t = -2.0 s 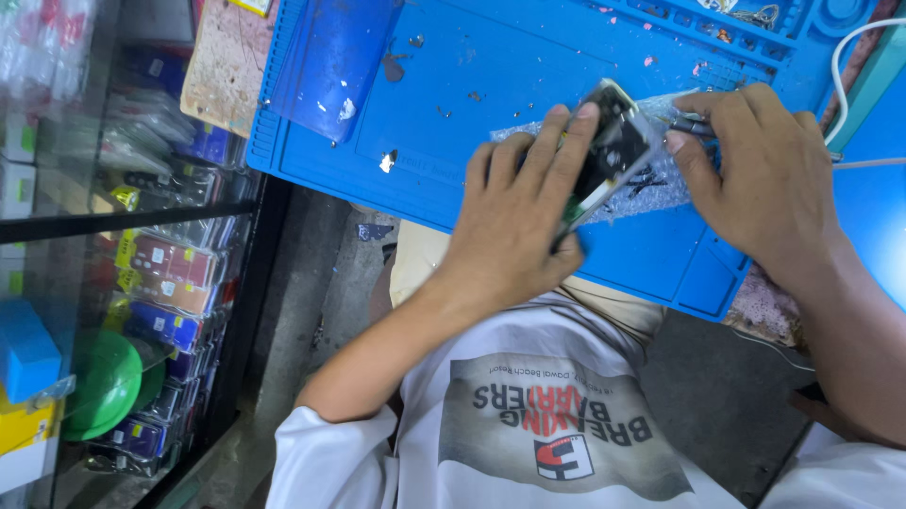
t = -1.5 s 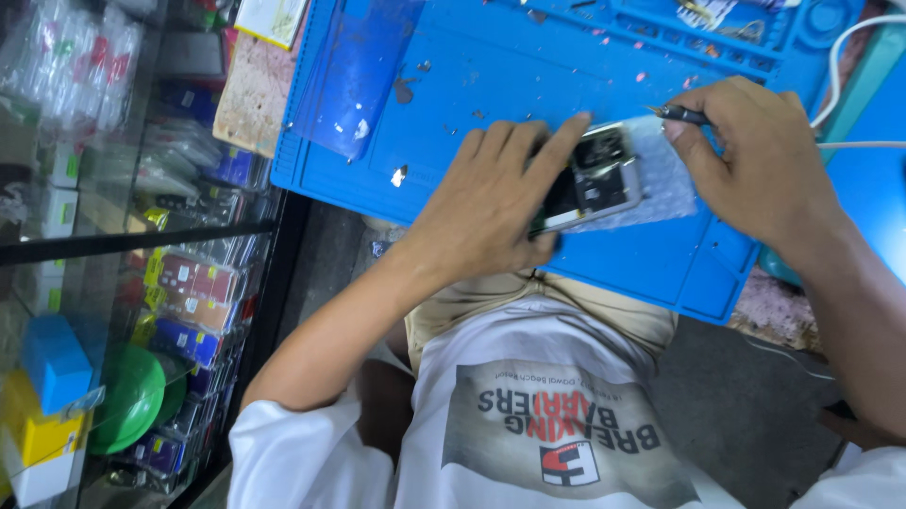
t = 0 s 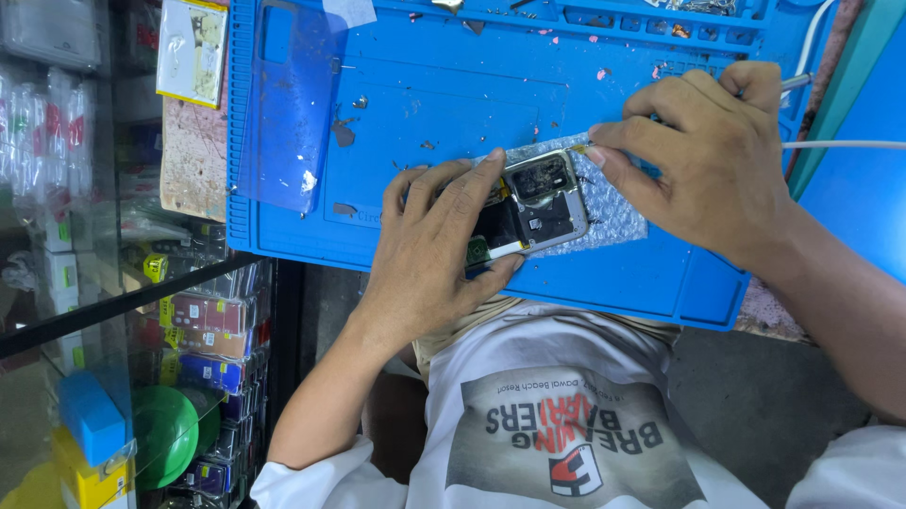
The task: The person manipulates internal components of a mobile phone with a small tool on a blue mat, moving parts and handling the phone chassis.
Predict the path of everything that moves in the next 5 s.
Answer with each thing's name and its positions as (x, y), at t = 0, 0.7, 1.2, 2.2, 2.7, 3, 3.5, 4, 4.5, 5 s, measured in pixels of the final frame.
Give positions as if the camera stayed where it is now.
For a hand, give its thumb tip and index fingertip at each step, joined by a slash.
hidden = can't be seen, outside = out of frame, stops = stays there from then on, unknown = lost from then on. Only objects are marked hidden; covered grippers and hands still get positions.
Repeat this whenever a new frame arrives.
opened smartphone: (488, 215) (490, 222) (488, 228) (489, 230) (482, 233) (482, 233) (494, 214) (491, 216) (492, 213) (490, 226)
metal precision craft knife: (694, 116) (677, 111) (678, 116) (682, 102) (686, 130) (687, 132) (690, 98) (682, 102) (676, 112) (698, 96)
left hand: (516, 268)/(495, 153) (516, 270)/(501, 158) (520, 275)/(510, 168) (517, 273)/(510, 170) (570, 205)/(559, 190) (552, 211)/(539, 209) (568, 260)/(524, 157) (570, 260)/(522, 160) (573, 257)/(522, 157) (567, 174)/(566, 154)
right hand: (596, 158)/(603, 147) (610, 168)/(611, 155) (597, 183)/(626, 159) (595, 164)/(624, 145) (592, 181)/(592, 153) (595, 187)/(601, 161) (599, 151)/(629, 144) (600, 156)/(624, 151) (601, 165)/(625, 158) (613, 133)/(643, 132)

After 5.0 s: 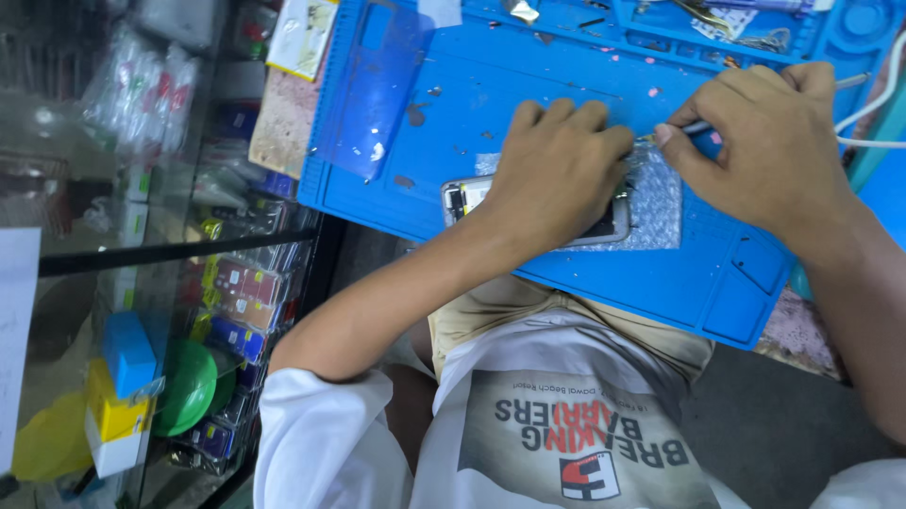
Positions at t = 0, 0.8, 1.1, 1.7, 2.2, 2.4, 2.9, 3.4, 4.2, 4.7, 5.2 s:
metal precision craft knife: (750, 110) (760, 100) (765, 101) (790, 111) (733, 155) (750, 146) (744, 141) stops
left hand: (619, 166)/(620, 148) (611, 166)/(615, 153) (615, 171)/(625, 152) (525, 138)/(535, 82) (616, 179)/(601, 164) (581, 192)/(559, 176) (604, 238)/(575, 147) (602, 242)/(566, 148) stops
right hand: (665, 139)/(694, 140) (685, 133)/(706, 136) (691, 137)/(707, 132) (660, 172)/(702, 132) (650, 184)/(661, 164) (670, 165)/(684, 146) (651, 154)/(680, 163) (654, 162)/(678, 173) (674, 167)/(684, 171) (664, 163)/(673, 166) (665, 164)/(676, 163)

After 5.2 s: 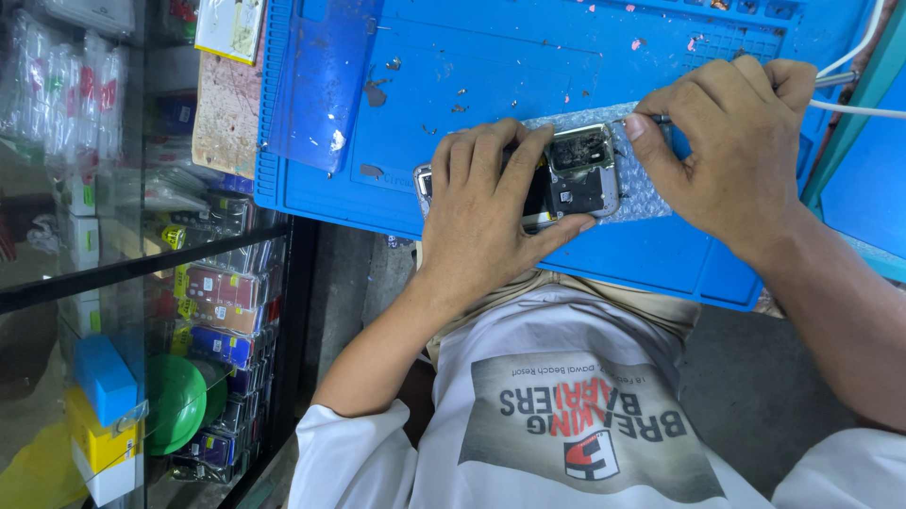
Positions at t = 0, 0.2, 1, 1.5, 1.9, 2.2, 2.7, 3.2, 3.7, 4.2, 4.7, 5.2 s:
metal precision craft knife: (733, 102) (738, 99) (731, 108) (724, 105) (726, 108) (729, 105) (730, 104) (707, 116) (687, 127) (679, 118) (685, 123) (689, 143)
right hand: (651, 135)/(663, 133) (647, 129)/(658, 128) (623, 135)/(644, 142) (619, 143)/(642, 147) (624, 137)/(647, 144) (633, 129)/(651, 136) (635, 127)/(653, 134) (617, 158)/(638, 131) (624, 155)/(615, 149) (626, 152)/(619, 137) (630, 152)/(625, 143) (644, 177)/(632, 161)

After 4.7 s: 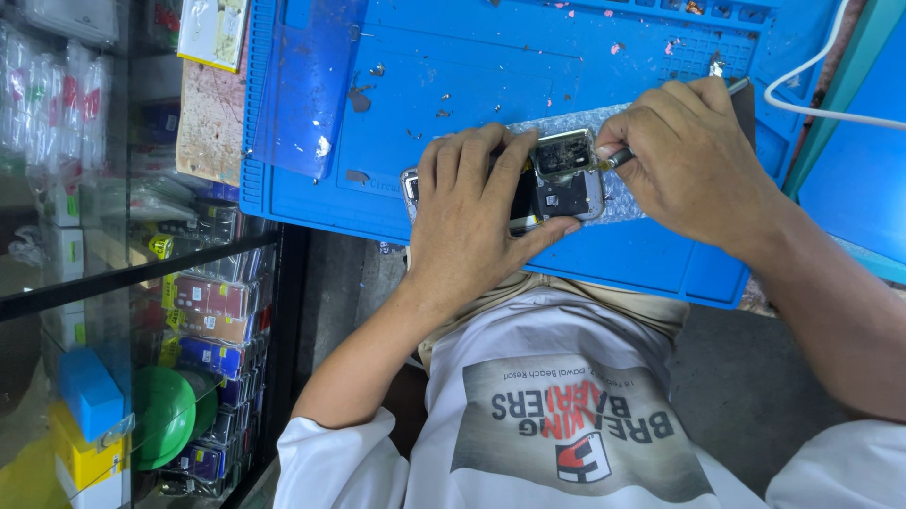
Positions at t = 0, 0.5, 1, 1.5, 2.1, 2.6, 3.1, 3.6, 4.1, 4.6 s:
metal precision craft knife: (670, 126) (674, 146) (685, 127) (704, 116) (702, 111) (714, 110) (715, 104) (707, 102) (709, 102) (705, 112)
right hand: (617, 155)/(612, 147) (631, 179)/(618, 164) (615, 170)/(609, 156) (612, 170)/(631, 143) (606, 148)/(622, 149) (607, 142)/(631, 145) (620, 143)/(635, 143) (615, 146)/(639, 150) (622, 139)/(638, 150) (608, 152)/(631, 162)

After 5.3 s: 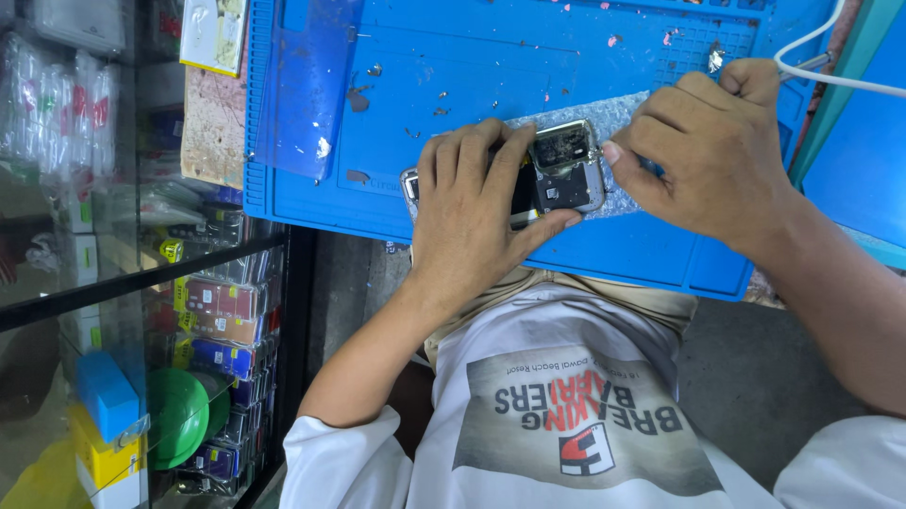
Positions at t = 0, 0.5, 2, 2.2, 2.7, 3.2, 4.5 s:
metal precision craft knife: (712, 107) (715, 104) (715, 100) (750, 83) (777, 72) (716, 105) (657, 192)
left hand: (574, 223)/(523, 130) (576, 222)/(526, 130) (590, 210)/(555, 113) (576, 169)/(586, 134) (594, 150)/(593, 153) (627, 143)/(606, 131) (587, 219)/(531, 125)
right hand: (610, 142)/(642, 158) (611, 137)/(643, 150) (643, 137)/(633, 128) (678, 122)/(669, 113) (719, 107)/(709, 97) (634, 140)/(646, 121) (604, 174)/(609, 156)

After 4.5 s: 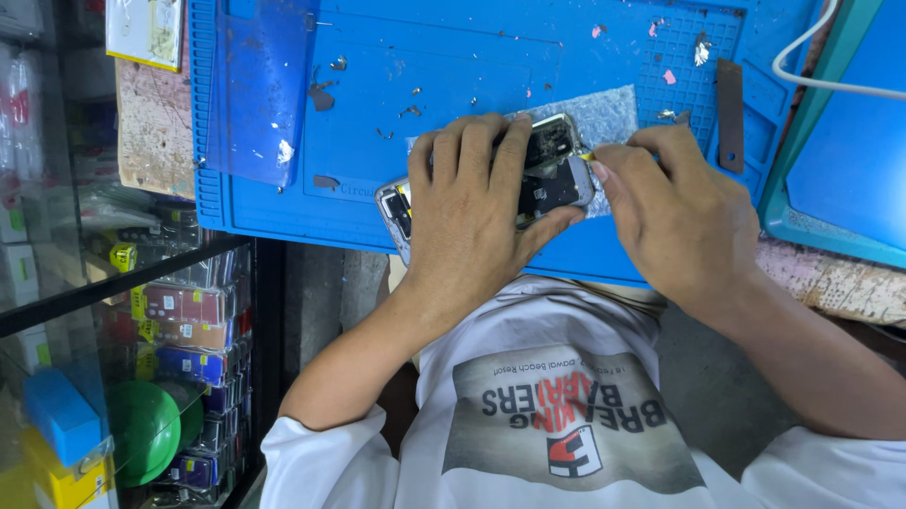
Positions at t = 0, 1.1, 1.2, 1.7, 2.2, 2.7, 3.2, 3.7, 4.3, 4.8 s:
opened smartphone: (486, 191) (491, 203) (494, 206) (501, 207) (500, 205) (503, 207) (507, 202) (513, 200) stops
metal precision craft knife: (651, 191) (635, 181) (635, 177) (647, 131) (634, 136) (657, 112) (677, 65) (666, 108) (673, 99) (691, 101)
left hand: (581, 221)/(521, 123) (587, 205)/(505, 121) (583, 212)/(506, 127) (579, 219)/(503, 129) (578, 236)/(503, 124) (567, 237)/(503, 132) (571, 235)/(513, 131) (569, 246)/(509, 137) (558, 255)/(514, 179) (557, 253)/(513, 177)
right hand: (596, 173)/(602, 154) (583, 159)/(592, 154) (581, 153)/(589, 146) (568, 147)/(577, 109) (597, 152)/(602, 125) (591, 131)/(589, 98) (601, 58)/(625, 40) (610, 140)/(608, 120) (605, 147)/(611, 111) (602, 139)/(599, 101)

